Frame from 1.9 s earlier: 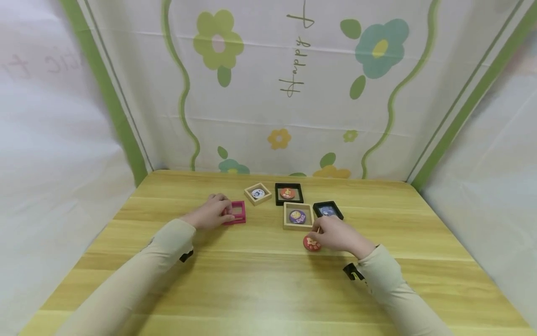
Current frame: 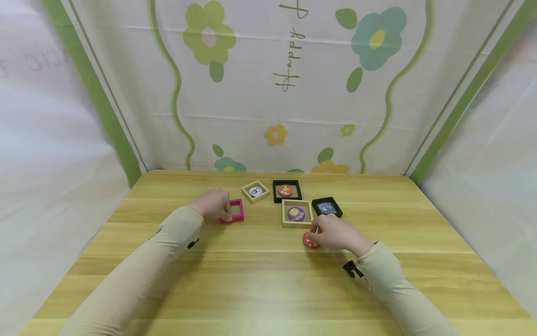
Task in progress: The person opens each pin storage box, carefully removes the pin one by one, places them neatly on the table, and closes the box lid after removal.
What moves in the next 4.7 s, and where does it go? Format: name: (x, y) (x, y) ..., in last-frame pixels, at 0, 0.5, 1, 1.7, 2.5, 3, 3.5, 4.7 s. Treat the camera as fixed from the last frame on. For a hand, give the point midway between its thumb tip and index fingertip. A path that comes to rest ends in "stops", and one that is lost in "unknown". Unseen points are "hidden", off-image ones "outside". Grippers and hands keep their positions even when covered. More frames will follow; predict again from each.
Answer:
left hand: (229, 219) (228, 222) (228, 222) (228, 222) (235, 216) (234, 210) (230, 221) (229, 232)
right hand: (310, 240) (309, 241) (310, 240) (314, 239) (316, 236) (310, 219) (304, 212) (298, 217)

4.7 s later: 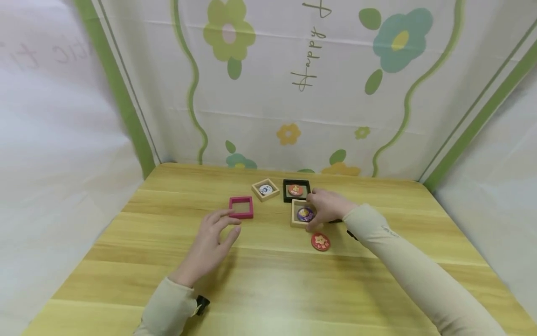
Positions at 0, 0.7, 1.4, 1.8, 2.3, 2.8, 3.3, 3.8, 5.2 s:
large beige hinged pin display box: (305, 214) (305, 213) (305, 213) (302, 208) (301, 184) (309, 184) (308, 199) (299, 210) (271, 245)
round purple cartoon pin: (305, 215) (305, 215) (305, 215) (303, 208) (302, 185) (310, 185) (308, 200) (299, 210) (271, 244)
right hand: (308, 218) (307, 219) (306, 218) (302, 210) (302, 185) (311, 186) (308, 202) (299, 211) (270, 243)

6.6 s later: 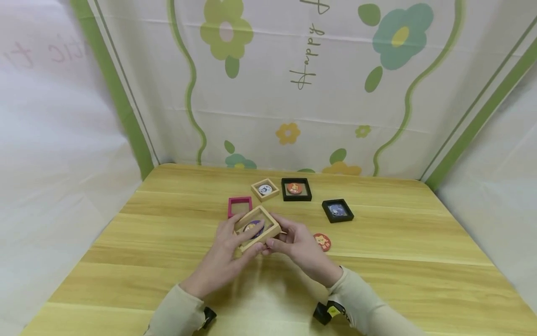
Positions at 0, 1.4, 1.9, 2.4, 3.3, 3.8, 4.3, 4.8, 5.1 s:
large beige hinged pin display box: (256, 230) (260, 234) (263, 237) (264, 233) (263, 235) (263, 236) (264, 237) stops
round purple cartoon pin: (253, 229) (257, 233) (260, 235) (261, 231) (262, 232) (262, 234) stops
left hand: (262, 237) (263, 236) (258, 232) (254, 229) (255, 228) stops

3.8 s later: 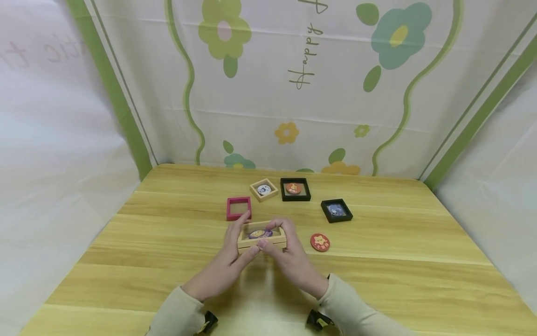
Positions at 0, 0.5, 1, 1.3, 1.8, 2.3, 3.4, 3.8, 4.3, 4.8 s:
large beige hinged pin display box: (262, 236) (263, 237) (264, 234) (266, 235) (272, 233) (274, 235) (269, 244) (269, 243) (271, 240) (267, 245)
round purple cartoon pin: (260, 234) (261, 234) (262, 234) (264, 235) (269, 234) (272, 235) (267, 245) (275, 250) (278, 248) (274, 252)
left hand: (253, 229) (254, 230) (255, 231) (255, 232) (258, 233) (261, 237) (266, 249) (262, 250) (267, 247) (269, 254)
right hand: (262, 236) (262, 234) (267, 230) (269, 228) (274, 222) (278, 219) (272, 227) (272, 228) (275, 224) (272, 227)

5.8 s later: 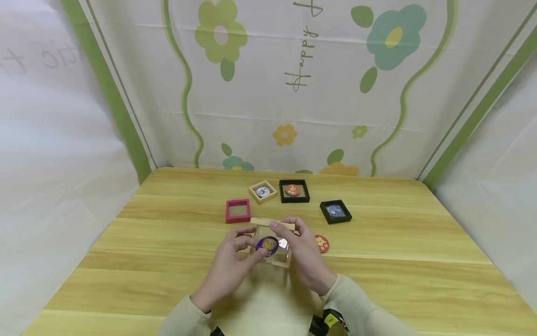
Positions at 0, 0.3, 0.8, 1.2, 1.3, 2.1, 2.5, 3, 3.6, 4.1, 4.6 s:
large beige hinged pin display box: (272, 242) (294, 225) (312, 207) (315, 203) (317, 203) (319, 203) (319, 202) (319, 203) (319, 203) (310, 205) (304, 204)
round purple cartoon pin: (267, 245) (263, 234) (283, 236) (295, 239) (297, 240) (298, 243) stops
left hand: (264, 254) (262, 241) (278, 240) (292, 242) (293, 242) (296, 246) (300, 250) (296, 241) (274, 228) (259, 223) (252, 225)
right hand: (276, 225) (298, 210) (321, 193) (324, 189) (326, 188) (328, 189) (330, 188) (330, 187) (329, 189) (319, 189) (307, 187)

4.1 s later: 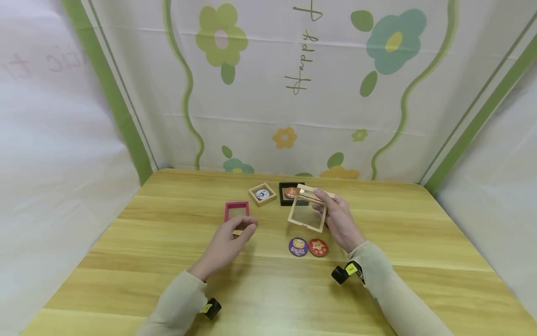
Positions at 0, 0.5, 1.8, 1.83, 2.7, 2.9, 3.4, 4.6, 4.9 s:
large beige hinged pin display box: (309, 208) (302, 207) (301, 213) (301, 214) (295, 218) (295, 218) (296, 219) (301, 216) (301, 216)
left hand: (256, 226) (250, 228) (253, 233) (253, 233) (256, 236) (256, 237) (257, 239) stops
right hand: (318, 192) (306, 191) (301, 200) (301, 201) (300, 202) (300, 203) (300, 209) (307, 229) (307, 230)

